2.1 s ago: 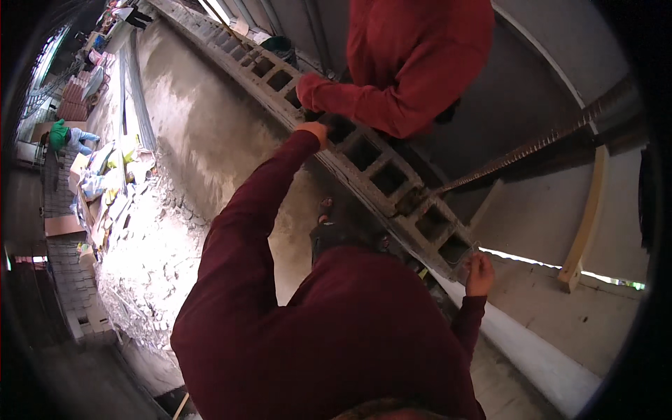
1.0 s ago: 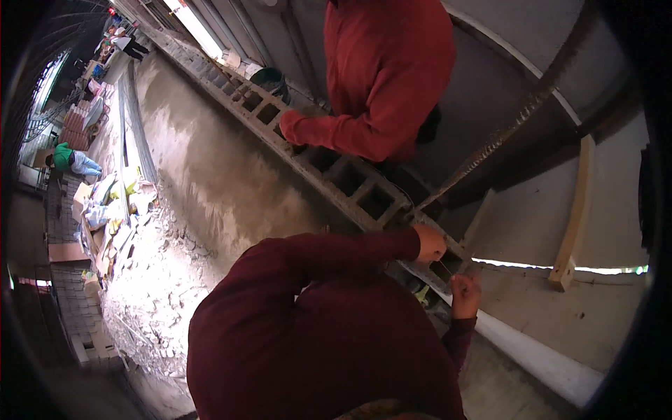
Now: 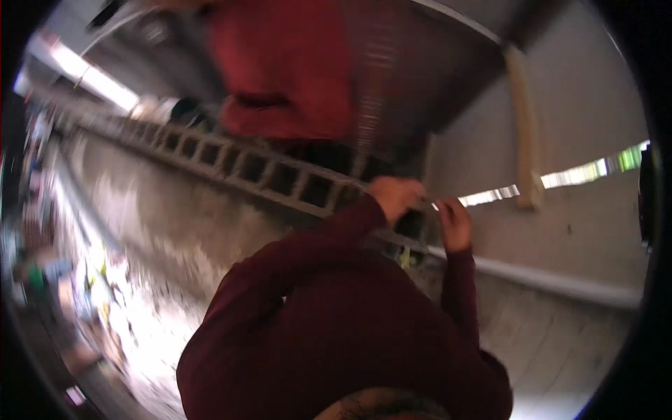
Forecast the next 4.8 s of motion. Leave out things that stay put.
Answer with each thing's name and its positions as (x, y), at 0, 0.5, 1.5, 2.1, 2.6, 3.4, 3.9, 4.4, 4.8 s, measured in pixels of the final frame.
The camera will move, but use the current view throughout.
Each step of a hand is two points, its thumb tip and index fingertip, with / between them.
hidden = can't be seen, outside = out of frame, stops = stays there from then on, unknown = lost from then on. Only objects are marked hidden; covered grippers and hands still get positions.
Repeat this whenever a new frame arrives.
thin mason's string line: (430, 202) (439, 207) (463, 207) (465, 203) (468, 200) (471, 198) (469, 199) (484, 201) (482, 199)
left hand: (415, 194)/(416, 192) (434, 197)/(435, 194) (481, 191)/(480, 186) (475, 193)/(472, 193) (470, 196)/(469, 195) (475, 192)/(471, 194) (469, 197)/(463, 194) (482, 196)/(480, 193) (481, 195)/(481, 194)
right hand: (441, 205)/(441, 203) (442, 223)/(438, 221) (474, 210)/(471, 206) (471, 209)/(467, 204) (468, 207)/(466, 203) (472, 202)/(466, 197) (469, 205)/(467, 198) (483, 206)/(479, 202) (480, 206)/(479, 199)

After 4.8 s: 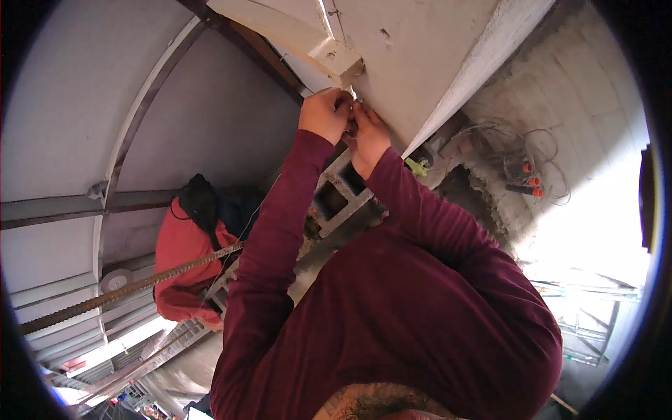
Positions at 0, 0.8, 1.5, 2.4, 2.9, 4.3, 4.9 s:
thin mason's string line: (353, 102) (337, 115) (339, 117) (349, 113) (346, 109) (224, 320) hidden
left hand: (346, 103)/(346, 101) (360, 97)/(358, 101) (359, 119)/(362, 116) (362, 103)/(364, 111) (356, 96)/(353, 97) (368, 349)/(370, 350) (362, 341)/(365, 337)
right hand: (359, 108)/(351, 105) (368, 123)/(362, 120) (375, 127)/(366, 121) (377, 129)/(368, 123) (381, 127)/(381, 121) (254, 353)/(250, 350) (254, 388)/(255, 385)

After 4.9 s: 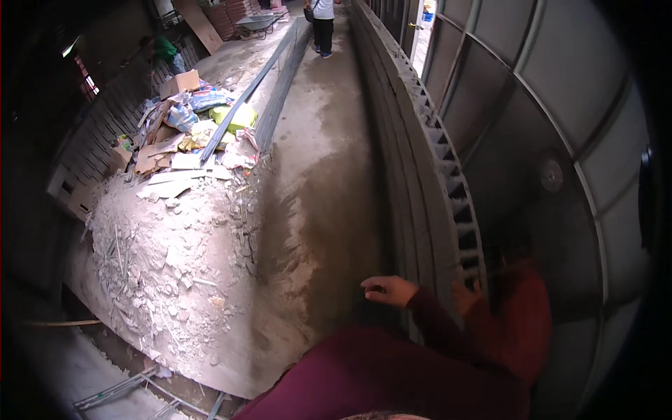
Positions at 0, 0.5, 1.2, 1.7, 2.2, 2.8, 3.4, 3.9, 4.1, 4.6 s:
left hand: (298, 361)/(297, 360) (287, 240)/(282, 239) (290, 134)/(287, 134) (307, 113)/(303, 114) (311, 77)/(307, 79) (308, 53)/(306, 55) (314, 42)/(312, 44) (313, 25)/(310, 27) (319, 29)/(316, 32) (318, 23)/(316, 24)
right hand: (369, 296)/(366, 286) (361, 153)/(357, 150) (382, 108)/(386, 113) (359, 63)/(361, 66) (365, 77)/(367, 79) (361, 61)/(361, 62) (356, 34)/(356, 36) (354, 34)/(355, 36) (357, 25)/(359, 26) (352, 20)/(354, 22)

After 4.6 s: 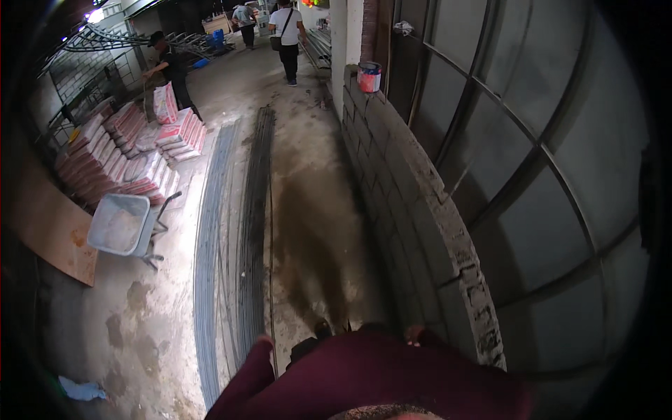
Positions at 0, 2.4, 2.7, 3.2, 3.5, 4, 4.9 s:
small red paint can: (369, 78) (333, 126) (338, 126) stops
left hand: (276, 343)/(270, 342) (304, 121)/(298, 123) (302, 119)/(299, 122) (315, 96)/(315, 98) (338, 72)/(341, 73) (359, 65)/(362, 63) (360, 67)/(363, 65)
right hand: (407, 334)/(409, 329) (338, 139)/(341, 142) (339, 146)/(344, 151) (332, 84)/(333, 90) (362, 65)/(364, 67) (368, 71)/(369, 73) (367, 71)/(368, 74)

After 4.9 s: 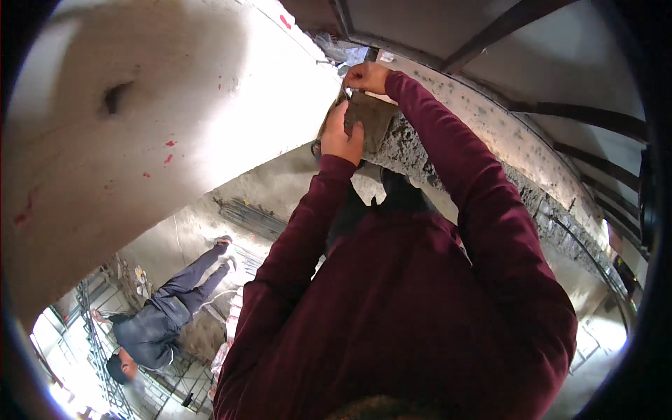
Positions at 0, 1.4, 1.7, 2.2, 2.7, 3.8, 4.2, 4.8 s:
left hand: (358, 124)/(345, 103) (360, 115)/(342, 95) (360, 112)/(339, 93) (356, 109)/(339, 92) (357, 108)/(341, 91) (354, 110)/(338, 98) (354, 110)/(340, 98) (353, 118)/(345, 105)

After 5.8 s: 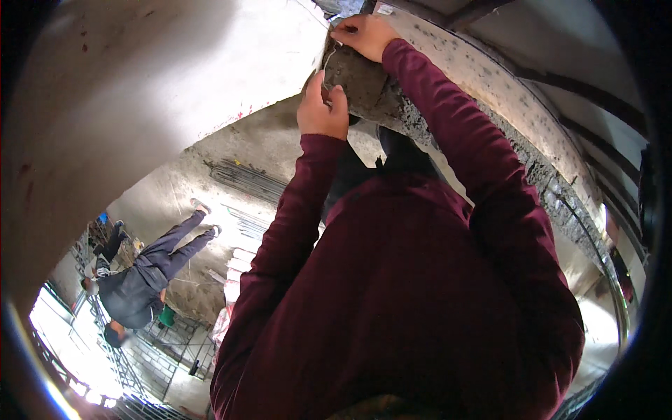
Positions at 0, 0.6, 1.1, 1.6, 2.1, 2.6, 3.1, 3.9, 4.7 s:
short white string: (331, 57) (323, 62) (323, 52) (329, 39) (329, 37) (328, 53) (325, 26) (337, 33) hidden
left hand: (339, 90)/(323, 76) (303, 129)/(288, 113) (224, 155)/(192, 143) unknown
right hand: (335, 36)/(341, 30) (339, 33)/(345, 30) (344, 36)/(350, 30) (328, 43)/(326, 45) (325, 44)/(324, 46) (345, 40)/(343, 30) (334, 37)/(335, 28) (347, 35)/(347, 30) (367, 51)/(368, 46)

